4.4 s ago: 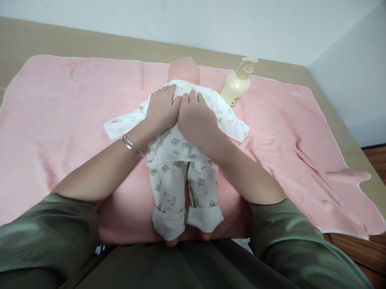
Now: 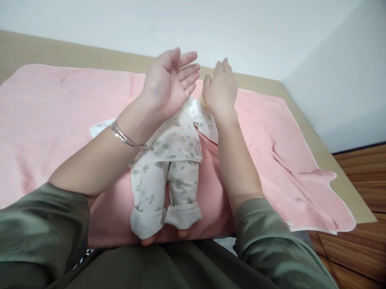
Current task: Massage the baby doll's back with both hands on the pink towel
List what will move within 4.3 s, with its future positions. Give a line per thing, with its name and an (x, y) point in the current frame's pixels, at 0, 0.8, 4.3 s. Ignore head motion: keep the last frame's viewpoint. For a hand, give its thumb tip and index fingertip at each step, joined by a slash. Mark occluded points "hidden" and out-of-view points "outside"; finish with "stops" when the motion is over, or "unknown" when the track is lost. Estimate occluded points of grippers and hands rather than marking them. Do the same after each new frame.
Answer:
left hand: (177, 48)/(198, 53) (68, 66)/(115, 57) (131, 61)/(144, 76)
right hand: (210, 75)/(214, 61) (214, 79)/(211, 68) (132, 102)/(136, 88)

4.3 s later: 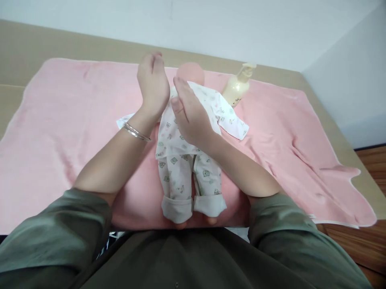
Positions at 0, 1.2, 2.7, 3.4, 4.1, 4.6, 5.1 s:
left hand: (158, 54)/(168, 69) (172, 92)/(180, 93) (173, 94)/(180, 94) (184, 98)/(184, 96) (183, 100)/(184, 96) (191, 108)/(193, 103) (182, 96)/(185, 97)
right hand: (165, 97)/(165, 82) (188, 107)/(197, 96) (185, 102)/(195, 97) (193, 100)/(196, 102) (192, 99)/(196, 102) (194, 94)/(196, 93) (187, 108)/(177, 97)

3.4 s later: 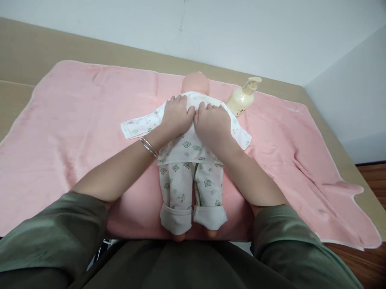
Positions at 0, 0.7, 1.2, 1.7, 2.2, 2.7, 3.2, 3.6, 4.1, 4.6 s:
left hand: (189, 106)/(189, 104) (188, 108)/(189, 103) (196, 115)/(198, 111) (188, 104)/(190, 105) (188, 105)/(189, 102) (190, 104)/(191, 103) (192, 105)/(194, 101) (193, 108)/(196, 98) (193, 107)/(193, 99) unknown
right hand: (198, 109)/(201, 110) (197, 107)/(200, 110) (199, 103)/(201, 101) (192, 116)/(183, 105) (191, 107)/(187, 99) (192, 107)/(187, 99) (194, 103)/(190, 98) (197, 107)/(195, 101) (196, 104)/(192, 95) (193, 114)/(189, 99)

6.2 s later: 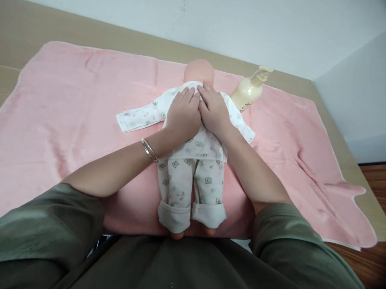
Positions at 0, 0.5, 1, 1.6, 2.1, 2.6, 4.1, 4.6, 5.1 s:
left hand: (199, 102)/(201, 92) (195, 98)/(197, 90) (197, 102)/(196, 91) (190, 94)/(193, 89) stops
right hand: (198, 98)/(193, 86) (196, 106)/(195, 94) (199, 95)/(196, 83) (194, 106)/(190, 92) (198, 98)/(200, 85) (197, 98)/(199, 86) (197, 106)/(193, 89) (201, 98)/(198, 87) (197, 104)/(193, 94)

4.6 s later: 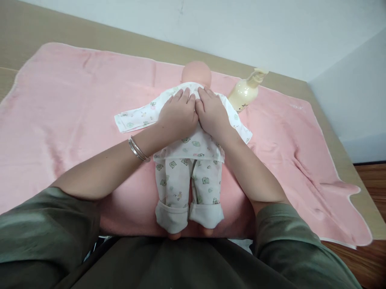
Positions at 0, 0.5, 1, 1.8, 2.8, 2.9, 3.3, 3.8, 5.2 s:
left hand: (194, 109)/(196, 95) (188, 94)/(193, 92) (196, 112)/(197, 100) (188, 98)/(193, 95) (195, 101)/(197, 92) (191, 92)/(191, 90) (193, 100)/(191, 93) (187, 96)/(193, 92) (187, 100)/(193, 90)
right hand: (198, 99)/(195, 88) (194, 105)/(190, 95) (199, 99)/(203, 87) (193, 104)/(187, 92) (194, 98)/(194, 87) (193, 102)/(194, 90) (195, 100)/(196, 88) (191, 108)/(189, 95) unknown

